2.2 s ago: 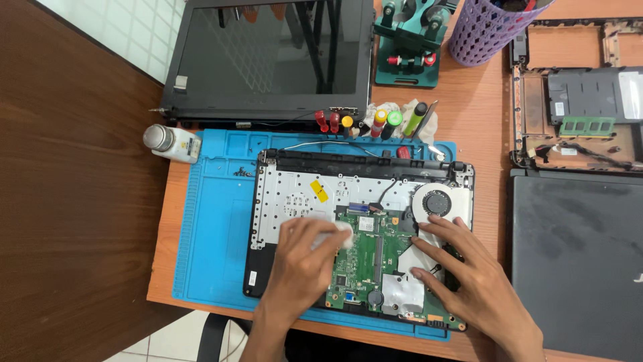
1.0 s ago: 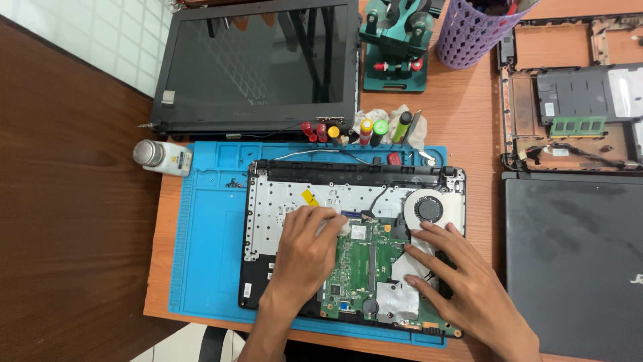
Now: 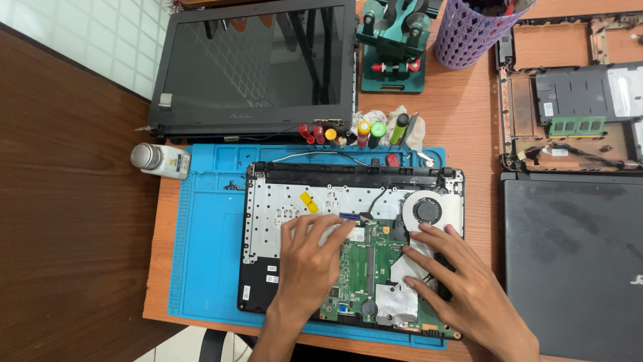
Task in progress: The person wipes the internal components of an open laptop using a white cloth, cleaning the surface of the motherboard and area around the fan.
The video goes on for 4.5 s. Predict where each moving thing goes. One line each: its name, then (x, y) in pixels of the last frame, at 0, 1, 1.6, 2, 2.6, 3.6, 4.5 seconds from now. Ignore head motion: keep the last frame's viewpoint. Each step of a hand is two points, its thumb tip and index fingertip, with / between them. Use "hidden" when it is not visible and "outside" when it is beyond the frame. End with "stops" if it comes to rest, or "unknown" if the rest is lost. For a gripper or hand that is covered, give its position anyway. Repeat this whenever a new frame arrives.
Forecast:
white cleaning cloth: (327, 233) (297, 238) (293, 236) (318, 238) (320, 230) (319, 232) (321, 227)
left hand: (336, 243)/(348, 223) (348, 250)/(350, 224) (341, 251)/(346, 225) (343, 254)/(358, 227) (306, 244)/(315, 220) (312, 239)/(321, 224) (323, 227)/(325, 219)

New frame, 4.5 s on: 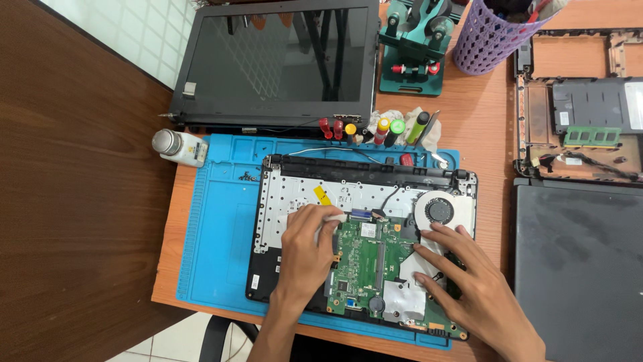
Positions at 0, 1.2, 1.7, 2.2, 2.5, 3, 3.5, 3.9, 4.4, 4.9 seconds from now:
white cleaning cloth: (334, 220) (356, 233) (328, 220) (322, 224) (327, 230) (335, 249) (330, 222) (320, 219) (329, 215) (327, 215)
left hand: (335, 221)/(337, 212) (350, 238)/(359, 227) (360, 249)/(376, 232) (356, 254)/(373, 237) (340, 254)/(353, 242) (348, 246)/(347, 235) (356, 241)/(361, 228) (356, 243)/(368, 227) (370, 229)/(372, 218) (359, 235)/(372, 218)
right hand: (419, 279)/(415, 248) (419, 279)/(414, 247) (418, 277)/(414, 248) (411, 273)/(411, 238) (393, 242)/(391, 212) (383, 228)/(375, 207) (385, 226)/(378, 211) (392, 224)/(386, 210) (396, 216)/(391, 203) (398, 213)/(394, 201)

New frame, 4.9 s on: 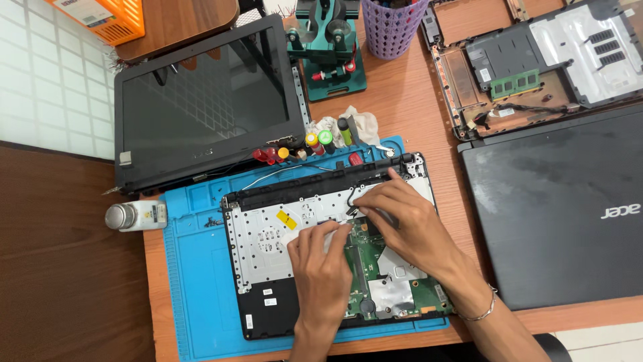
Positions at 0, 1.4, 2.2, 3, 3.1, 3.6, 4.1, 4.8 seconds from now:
white cleaning cloth: (301, 235) (323, 230) (329, 227) (324, 234) (325, 230) (312, 242) (311, 242) (314, 236)
left hand: (338, 244)/(344, 224) (334, 240)/(343, 216) (332, 232)/(337, 219) (341, 233)/(344, 222) (330, 231)/(332, 223) (329, 243)/(332, 231) (333, 241)/(334, 231) (324, 245)/(332, 223)

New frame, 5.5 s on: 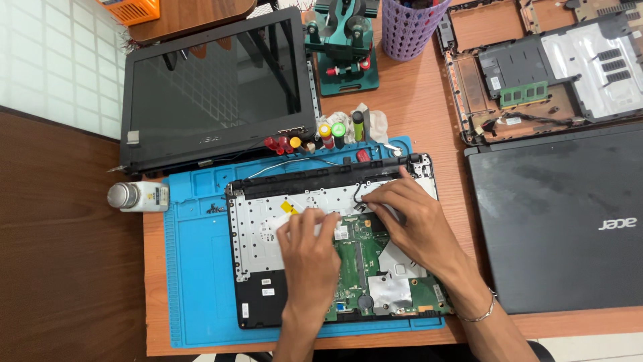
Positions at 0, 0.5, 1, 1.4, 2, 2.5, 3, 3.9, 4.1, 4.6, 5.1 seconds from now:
white cleaning cloth: (306, 225) (309, 226) (307, 225) (303, 228) (291, 228) (279, 222) (276, 223) (305, 227) (298, 230) (268, 231) (260, 239)
left hand: (323, 238)/(334, 217) (321, 239)/(336, 219) (310, 240)/(327, 222) (307, 239)/(323, 222) (309, 244)/(323, 222) (319, 239)/(330, 220) (312, 243)/(321, 224) (313, 232)/(320, 221) (296, 231)/(300, 222) (303, 236)/(306, 224) (299, 248)/(300, 240)
right hand: (372, 207)/(366, 199) (372, 208)/(366, 199) (373, 208)/(366, 200) (373, 208)/(366, 200) (372, 208)/(364, 199) (372, 209)/(364, 200) (373, 209)/(365, 202) (372, 211)/(365, 202) (371, 210)/(364, 202) (364, 214)/(358, 203) (361, 219)/(355, 208)

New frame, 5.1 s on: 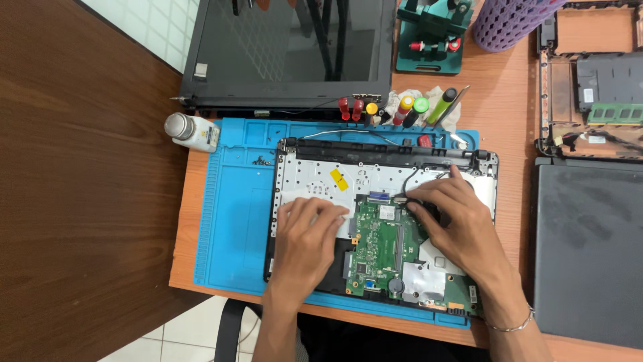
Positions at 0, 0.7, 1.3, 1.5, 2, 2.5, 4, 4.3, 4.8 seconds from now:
white cleaning cloth: (306, 203) (319, 211) (321, 217) (323, 218) (324, 229) (330, 228) (351, 229) (342, 219) (338, 222)
left hand: (342, 222)/(346, 214) (347, 238)/(354, 227) (348, 241)/(352, 229) (350, 236)/(351, 228) (356, 233)/(351, 225) (350, 219)/(346, 215) (343, 224)/(359, 222) (341, 243)/(360, 233) (341, 256)/(357, 244)
right hand: (411, 209)/(409, 196) (399, 231)/(400, 203) stops

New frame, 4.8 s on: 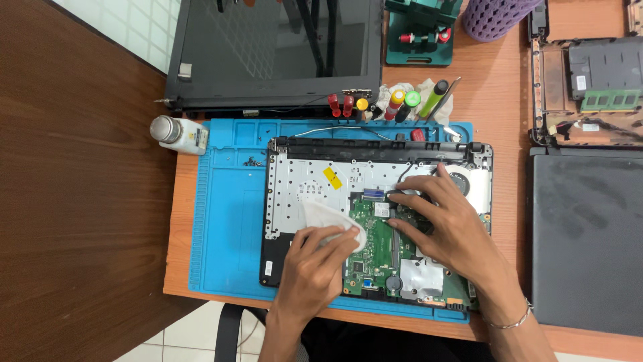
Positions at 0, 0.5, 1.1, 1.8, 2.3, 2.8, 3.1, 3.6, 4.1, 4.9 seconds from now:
white cleaning cloth: (332, 221) (334, 223) (319, 235) (306, 228) (301, 233) (316, 235) (320, 238) (318, 243) (317, 248) (316, 270)
left hand: (336, 256)/(352, 243) (336, 245)/(347, 237) (328, 226)/(330, 214) (318, 254)/(329, 239) (314, 261)/(330, 242) (329, 256)/(342, 240) (330, 254)/(339, 232) (320, 261)/(328, 240) (317, 276)/(330, 247) (326, 305)/(333, 272)

